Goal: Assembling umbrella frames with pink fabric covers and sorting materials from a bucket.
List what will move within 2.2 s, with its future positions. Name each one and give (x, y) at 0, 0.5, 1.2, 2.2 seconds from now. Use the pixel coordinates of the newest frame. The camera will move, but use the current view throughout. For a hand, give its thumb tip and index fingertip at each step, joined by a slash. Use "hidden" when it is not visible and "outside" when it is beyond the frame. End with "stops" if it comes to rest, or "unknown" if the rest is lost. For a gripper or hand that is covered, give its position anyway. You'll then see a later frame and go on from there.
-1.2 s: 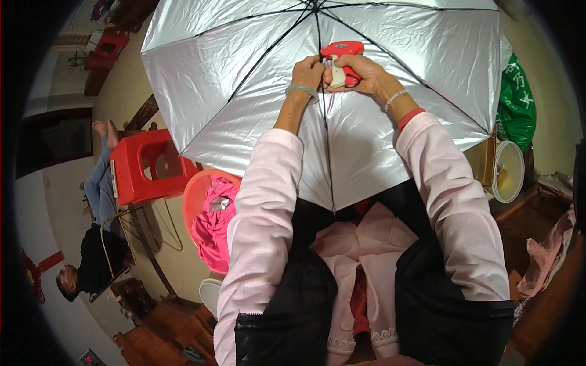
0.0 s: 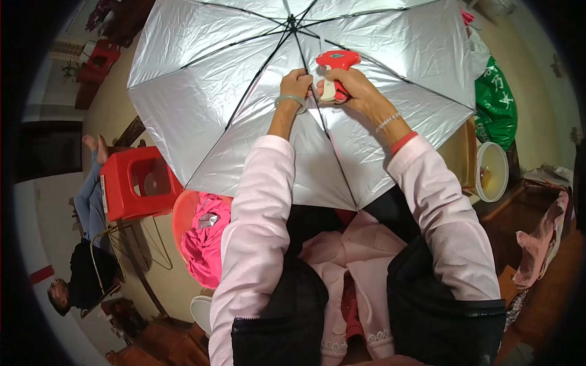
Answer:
silver-lined open umbrella: (298, 64) (301, 61) (316, 84) (334, 104)
red tagging gun: (337, 71) (398, 99) (518, 126) (437, 128)
left hand: (310, 77)/(309, 74) (317, 86)/(305, 75) (333, 199)/(337, 190) (328, 200)/(333, 194)
right hand: (330, 73)/(325, 73) (392, 101)/(385, 99) (515, 125)/(498, 104) (435, 135)/(446, 128)

